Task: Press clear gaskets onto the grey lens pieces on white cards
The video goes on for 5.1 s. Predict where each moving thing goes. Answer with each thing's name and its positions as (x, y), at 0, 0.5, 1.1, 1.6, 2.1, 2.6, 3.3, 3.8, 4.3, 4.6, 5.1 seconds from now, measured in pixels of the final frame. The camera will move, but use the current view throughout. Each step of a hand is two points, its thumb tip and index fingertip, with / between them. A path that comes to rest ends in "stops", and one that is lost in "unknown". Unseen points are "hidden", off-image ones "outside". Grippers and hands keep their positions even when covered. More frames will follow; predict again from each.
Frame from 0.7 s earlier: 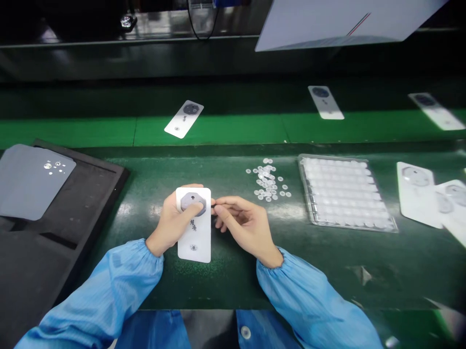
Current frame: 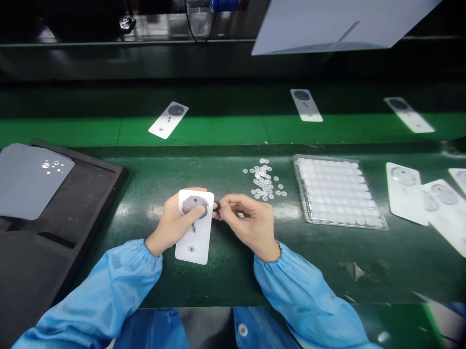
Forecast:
white card with grey lens piece: (194, 227) (193, 226) (191, 226) (190, 228) (192, 228) (221, 232) (243, 245) (228, 245) (215, 244) (208, 244) (202, 240)
left hand: (208, 206)/(204, 192) (205, 204)/(203, 191) (209, 207)/(206, 192) (209, 213)/(210, 191) (210, 211)/(204, 185) (211, 204)/(197, 180) (211, 206)/(197, 180) unknown
right hand: (221, 203)/(220, 209) (216, 206)/(213, 205) (223, 203)/(214, 194) (212, 207)/(205, 206) (220, 201)/(216, 203) (413, 328)/(391, 323) (287, 213)/(277, 214) (255, 294)/(254, 284) (243, 236)/(236, 235) (224, 225)/(226, 236) (222, 227)/(222, 232)

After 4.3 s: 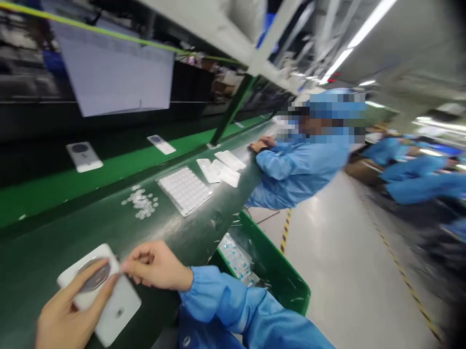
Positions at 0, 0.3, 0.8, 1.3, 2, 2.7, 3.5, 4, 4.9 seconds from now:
white card with grey lens piece: (48, 317) (43, 323) (45, 321) (36, 328) (26, 336) outside (10, 148) stops
white card with grey lens piece: (84, 156) (84, 156) (84, 156) (84, 156) (84, 156) (84, 156) outside outside (94, 283)
right hand: (121, 272)/(131, 272) (103, 275)/(120, 281) (105, 278)/(117, 281) (98, 276)/(113, 278) (94, 280)/(116, 267) (72, 277)/(84, 271) (87, 233)/(92, 239) (86, 235)/(90, 238) (76, 275)/(85, 279)

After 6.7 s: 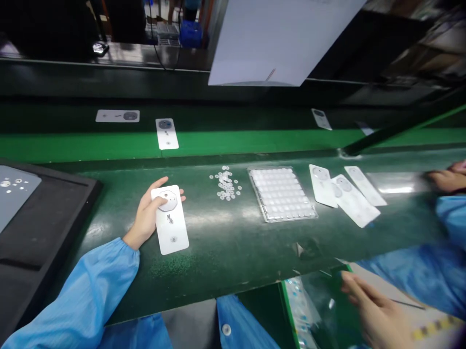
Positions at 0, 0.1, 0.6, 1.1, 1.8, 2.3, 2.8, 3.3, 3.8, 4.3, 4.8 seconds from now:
white card with grey lens piece: (170, 219) (171, 219) (170, 224) (171, 220) (177, 237) (174, 235) (169, 233) (169, 234) (169, 234) (157, 228) (99, 118)
white card with grey lens piece: (167, 134) (167, 134) (167, 134) (167, 134) (167, 134) (167, 134) (167, 134) (167, 134) (167, 134) (167, 134) (42, 134)
small clear ring gasket: hidden hidden (240, 190) hidden hidden (196, 225) (189, 218) (188, 217) hidden hidden hidden
left hand: (170, 200)/(167, 179) (170, 200)/(167, 179) (169, 200)/(166, 179) (174, 198)/(162, 177) (199, 232)/(199, 215) (197, 228)/(199, 221) (195, 227)/(173, 184) (188, 221)/(165, 185) (175, 213)/(166, 188) (173, 200)/(161, 183) (65, 108)/(65, 104)
right hand: (333, 269)/(333, 274) (332, 280)/(333, 284) (242, 195)/(233, 192) (235, 296)/(225, 279) (198, 221)/(197, 225) (197, 225)/(196, 232) (190, 219)/(191, 224) (189, 218)/(191, 224) (186, 217)/(197, 226) (171, 243)/(174, 240) (144, 191)/(150, 193)

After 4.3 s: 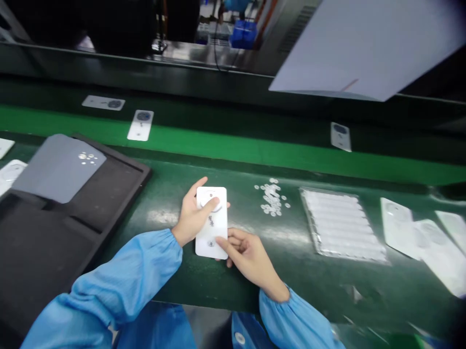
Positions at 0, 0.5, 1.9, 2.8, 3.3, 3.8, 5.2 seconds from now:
white card with grey lens piece: (212, 222) (132, 102) stops
white card with grey lens piece: (141, 125) (123, 115) (214, 225) (214, 227) (216, 230) (216, 229) hidden
left hand: (224, 198)/(205, 179) (149, 93)/(145, 89) (223, 206)/(222, 195) (215, 207)/(217, 188) stops
right hand: (215, 240)/(212, 238) (198, 183)/(197, 187) (230, 213)/(220, 203) (234, 206)/(230, 210) (230, 210)/(224, 207) (231, 209)/(226, 211) (279, 216)/(279, 216)

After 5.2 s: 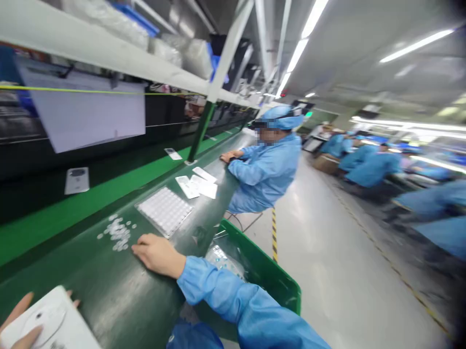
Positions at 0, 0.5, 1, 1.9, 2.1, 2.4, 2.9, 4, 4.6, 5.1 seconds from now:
white card with grey lens piece: hidden hidden (77, 341) outside outside outside outside outside (25, 224) (25, 224)
white card with grey lens piece: (77, 180) (77, 180) (77, 180) (77, 180) (77, 180) (77, 180) (77, 180) (77, 180) (41, 214) outside
right hand: (134, 253)/(136, 251) outside/(163, 340) (106, 311)/(111, 309) (75, 331)/(86, 332) (73, 330)/(87, 329) (76, 322)/(87, 322) (72, 326)/(83, 327) outside (9, 316)/(42, 304) (45, 268)/(47, 273)

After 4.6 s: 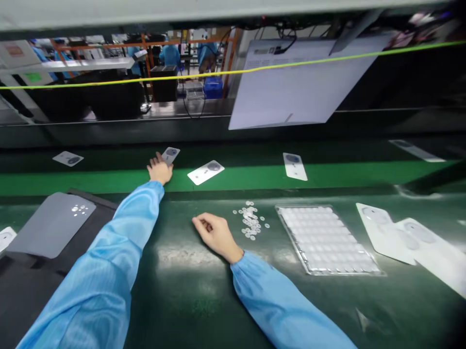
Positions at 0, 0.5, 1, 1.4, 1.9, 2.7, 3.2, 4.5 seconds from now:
white card with grey lens piece: (196, 168) (188, 181) (190, 250) (198, 263) (203, 265) (201, 261) (191, 256) (208, 287)
right hand: (189, 218)/(198, 223) (211, 205)/(203, 207) (194, 253)/(195, 262) (213, 240)/(207, 240) (204, 242)/(199, 240) (308, 279)/(310, 292) (349, 312)/(335, 293) (223, 286)/(231, 294)

